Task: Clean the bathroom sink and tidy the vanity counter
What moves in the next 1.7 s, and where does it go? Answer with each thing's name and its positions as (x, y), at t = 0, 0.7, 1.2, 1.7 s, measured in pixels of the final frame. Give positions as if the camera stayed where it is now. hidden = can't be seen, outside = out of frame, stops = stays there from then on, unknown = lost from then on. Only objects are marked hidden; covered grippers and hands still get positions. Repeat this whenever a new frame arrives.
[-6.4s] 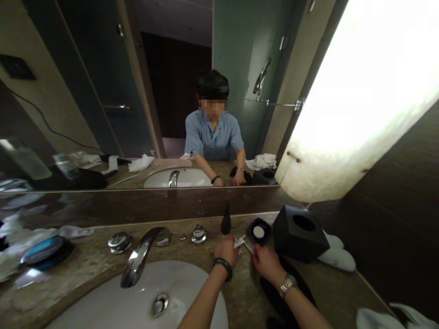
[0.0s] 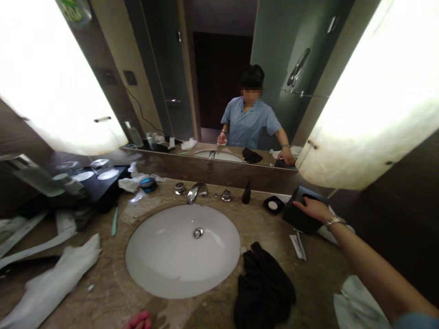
crumpled white paper towel: (55, 281) (55, 281) (69, 276) (37, 284)

